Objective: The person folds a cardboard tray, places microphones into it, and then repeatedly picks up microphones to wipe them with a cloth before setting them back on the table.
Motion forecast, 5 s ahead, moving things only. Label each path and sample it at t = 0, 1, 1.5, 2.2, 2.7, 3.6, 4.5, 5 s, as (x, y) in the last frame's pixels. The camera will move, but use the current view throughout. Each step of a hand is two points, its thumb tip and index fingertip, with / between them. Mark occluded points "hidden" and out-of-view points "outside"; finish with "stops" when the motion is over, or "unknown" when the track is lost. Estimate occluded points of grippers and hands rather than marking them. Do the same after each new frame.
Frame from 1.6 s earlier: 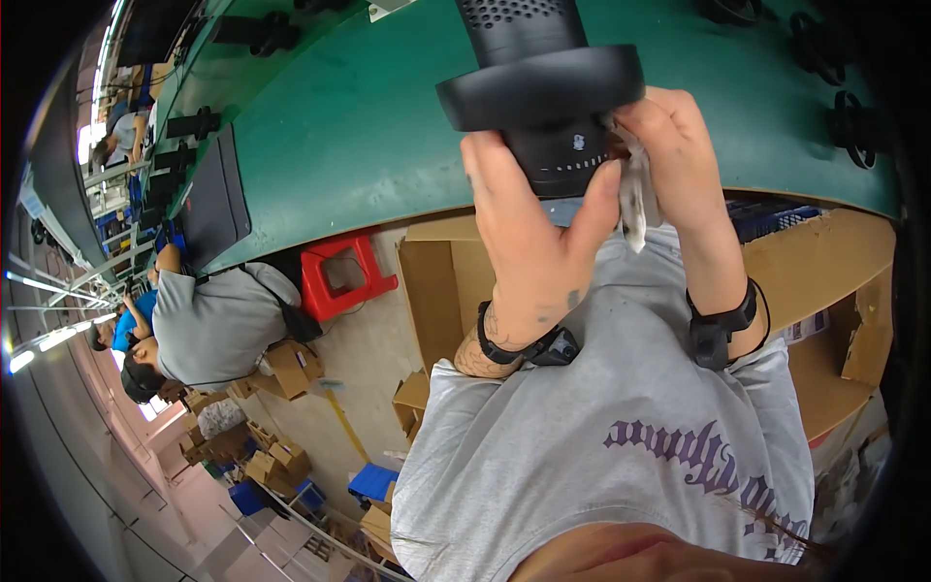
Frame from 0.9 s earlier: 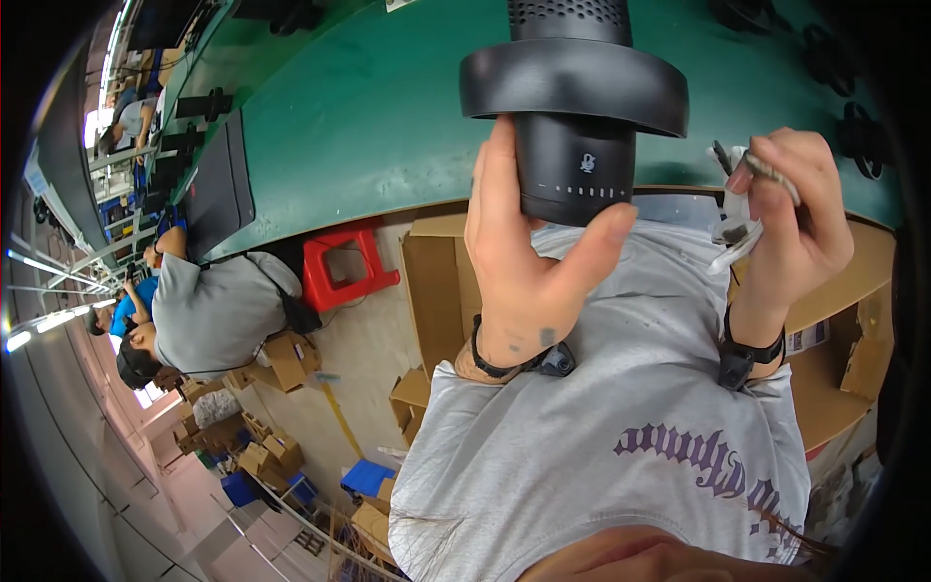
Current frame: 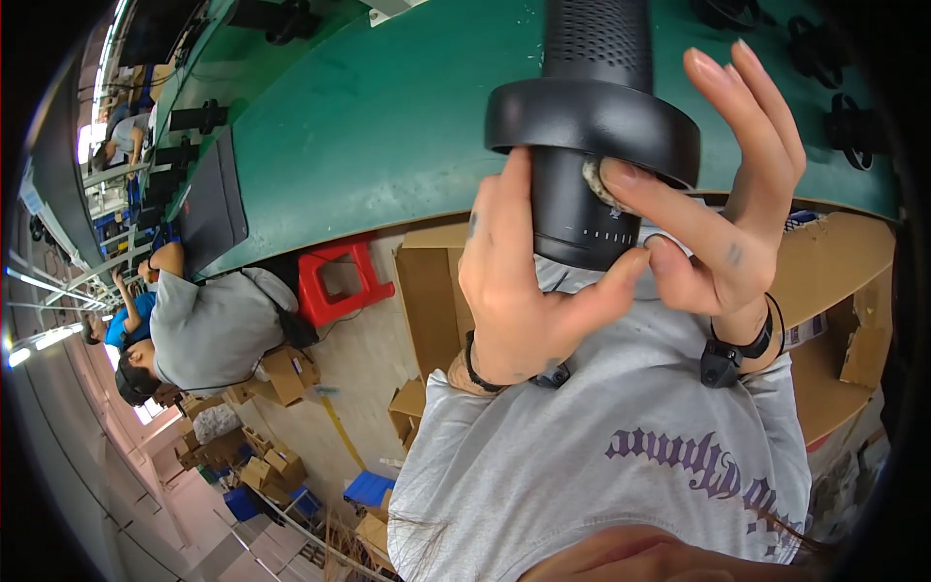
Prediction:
white cloth glove: (604, 186) (627, 167) (411, 89) stops
black microphone: (592, 124) (573, 100) (538, 123) (793, 73) stops
black microphone: hidden hidden hidden outside outside hidden (664, 219) (681, 237)
black microphone: hidden hidden hidden hidden hidden hidden (670, 332) (685, 350)
left hand: (630, 252)/(522, 138) (595, 211)/(502, 120) (590, 230)/(463, 143) (561, 134)/(561, 89) (511, 114)/(507, 80) (424, 112)/(401, 89) (621, 319)/(653, 302) (627, 339)/(665, 391)
right hand: (653, 235)/(635, 171) (627, 156)/(612, 141) (600, 51)/(605, 10) unknown

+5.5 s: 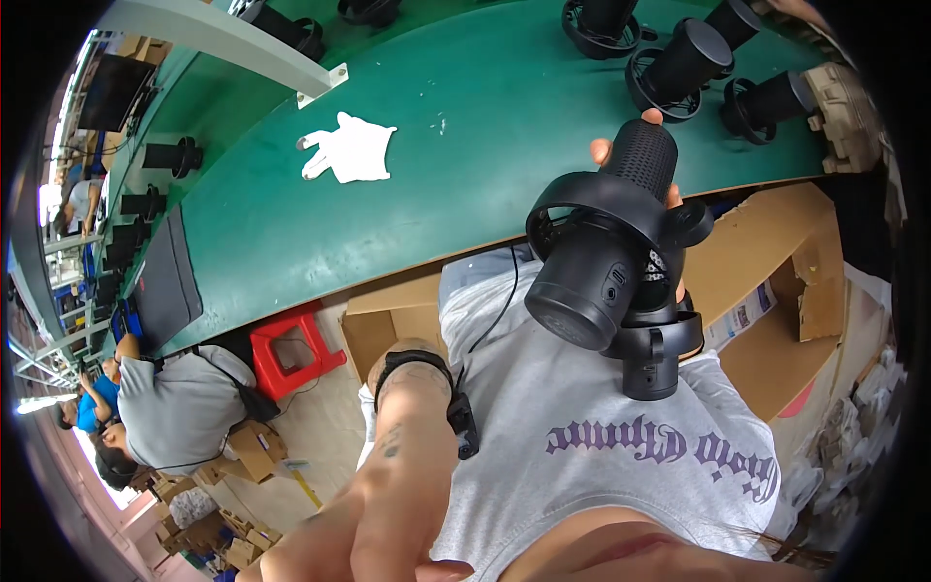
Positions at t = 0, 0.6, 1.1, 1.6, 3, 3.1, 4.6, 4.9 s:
black microphone: (604, 233) (612, 228) (626, 233) (620, 240) (560, 62) (561, 63) (838, 98) (761, 56)
black microphone: (653, 335) (663, 332) (672, 338) (668, 341) (586, 250) (586, 250) (814, 200) (771, 127)
left hand: outside (432, 575)/outside (589, 332)/(559, 250) (580, 331)/(585, 279) (554, 354)/(532, 290) (552, 350)/(540, 292) (424, 256)/(459, 247) (419, 237)/(447, 204)
right hand: (683, 193)/(637, 112) (683, 196)/(662, 123) (695, 203)/(684, 128) (703, 194)/(668, 117) (674, 125)/(649, 82) (673, 124)/(649, 81) unknown

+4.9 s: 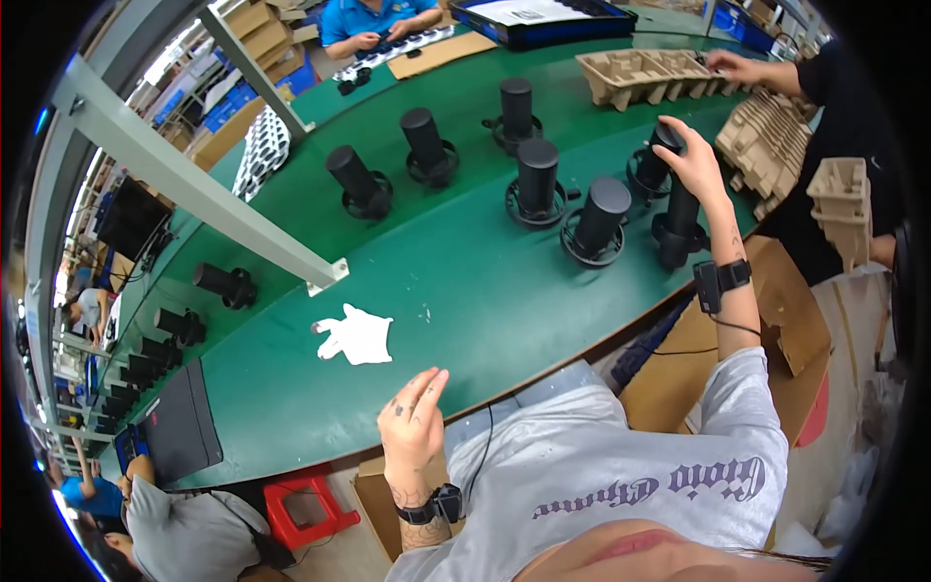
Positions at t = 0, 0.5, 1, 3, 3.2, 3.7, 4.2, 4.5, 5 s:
black microphone: (658, 163) (650, 141) hidden hidden hidden hidden hidden hidden hidden
black microphone: (428, 145) (428, 145) (428, 145) (522, 389) (523, 397) (530, 387) (543, 386) (567, 228) (520, 236)
black microphone: (515, 113) (515, 113) (526, 122) (587, 461) (595, 453) (588, 447) (591, 447) (538, 389) (531, 402)
left hand: (422, 401)/(440, 374) (390, 377)/(390, 350) (397, 408)/(377, 392) (515, 447)/(556, 454) (520, 463)/(553, 471) (531, 460)/(474, 403) (505, 452)/(528, 431) (505, 444)/(440, 383) (523, 462)/(491, 439)
right hand: (663, 146)/(667, 117) (646, 133)/(648, 103) (495, 111)/(477, 79) (587, 329)/(520, 292) (586, 329)/(513, 298) (606, 325)/(547, 284) (609, 325)/(546, 279) (658, 256)/(615, 220) (607, 263)/(552, 255)

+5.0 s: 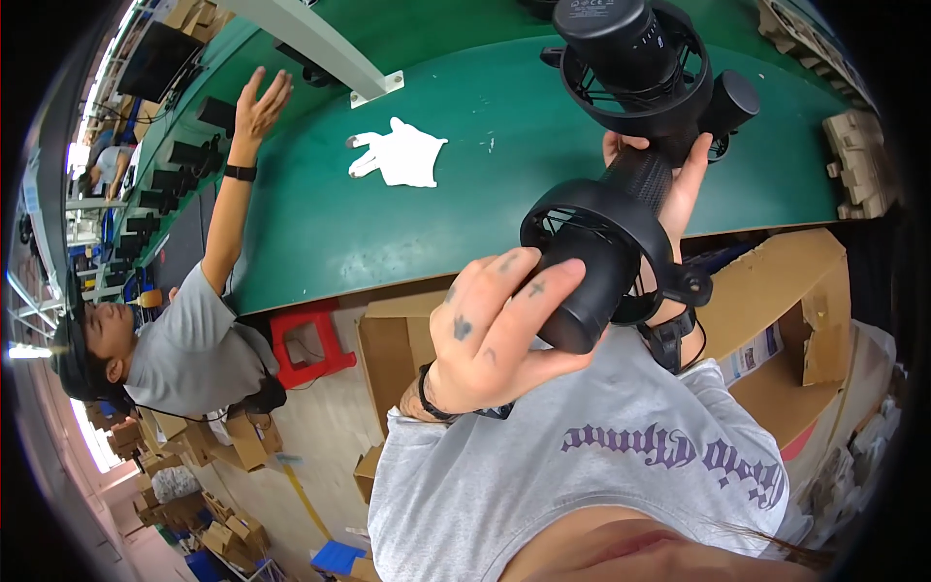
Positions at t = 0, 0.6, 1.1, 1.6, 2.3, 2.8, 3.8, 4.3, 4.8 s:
black microphone: (637, 65) (632, 72) (769, 158) (760, 83) stops
black microphone: (604, 247) (612, 255) (658, 275) (790, 143) (793, 133) stops
black microphone: outside outside outside outside outside outside (587, 229) (611, 237) (606, 243)
left hand: (578, 316)/(566, 265) (594, 338)/(628, 354) (581, 315)/(616, 340) (511, 245)/(545, 216) (449, 189)/(447, 157) (338, 238)/(328, 231) (561, 292)/(527, 228) (585, 301)/(611, 300) (591, 339)/(611, 358)
right hand: (715, 137)/(658, 105) (711, 134)/(654, 106) (826, 239)/(797, 157) (762, 69)/(772, 48) outside outside (634, 126)/(612, 131) (660, 128)/(635, 131) (653, 131)/(626, 132)

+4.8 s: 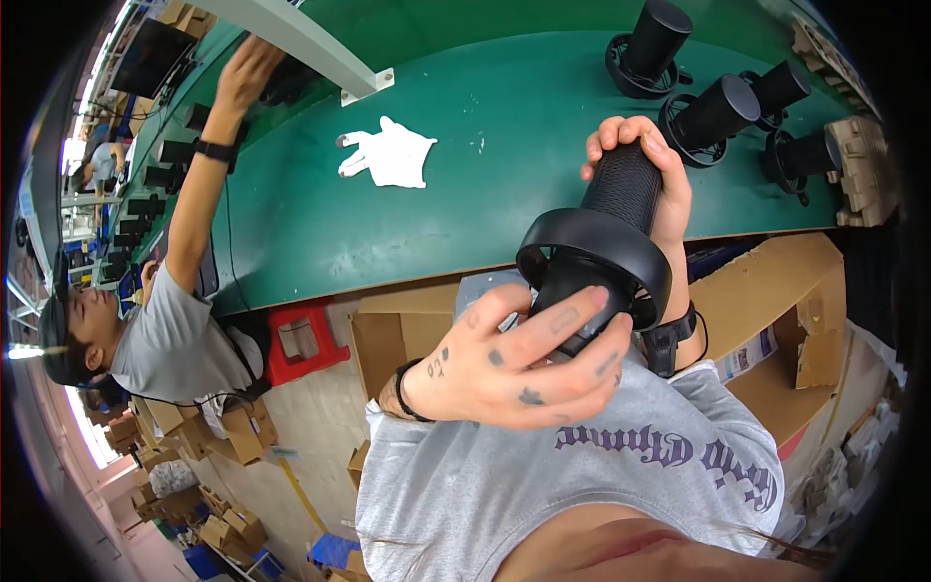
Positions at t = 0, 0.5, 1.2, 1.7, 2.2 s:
black microphone: (599, 250) (599, 254) (591, 203) (538, 140) (539, 139)
black microphone: (288, 81) (288, 81) (288, 81) (288, 81) (258, 89)
left hand: (580, 347)/(599, 367) (598, 366)/(595, 373) (565, 305)/(582, 301) (329, 130)/(335, 124) (294, 108)/(303, 109)
right hand: (653, 139)/(624, 138) (634, 139)/(600, 142) (665, 174)/(594, 116) (528, 156)/(545, 113) (596, 174)/(616, 132)

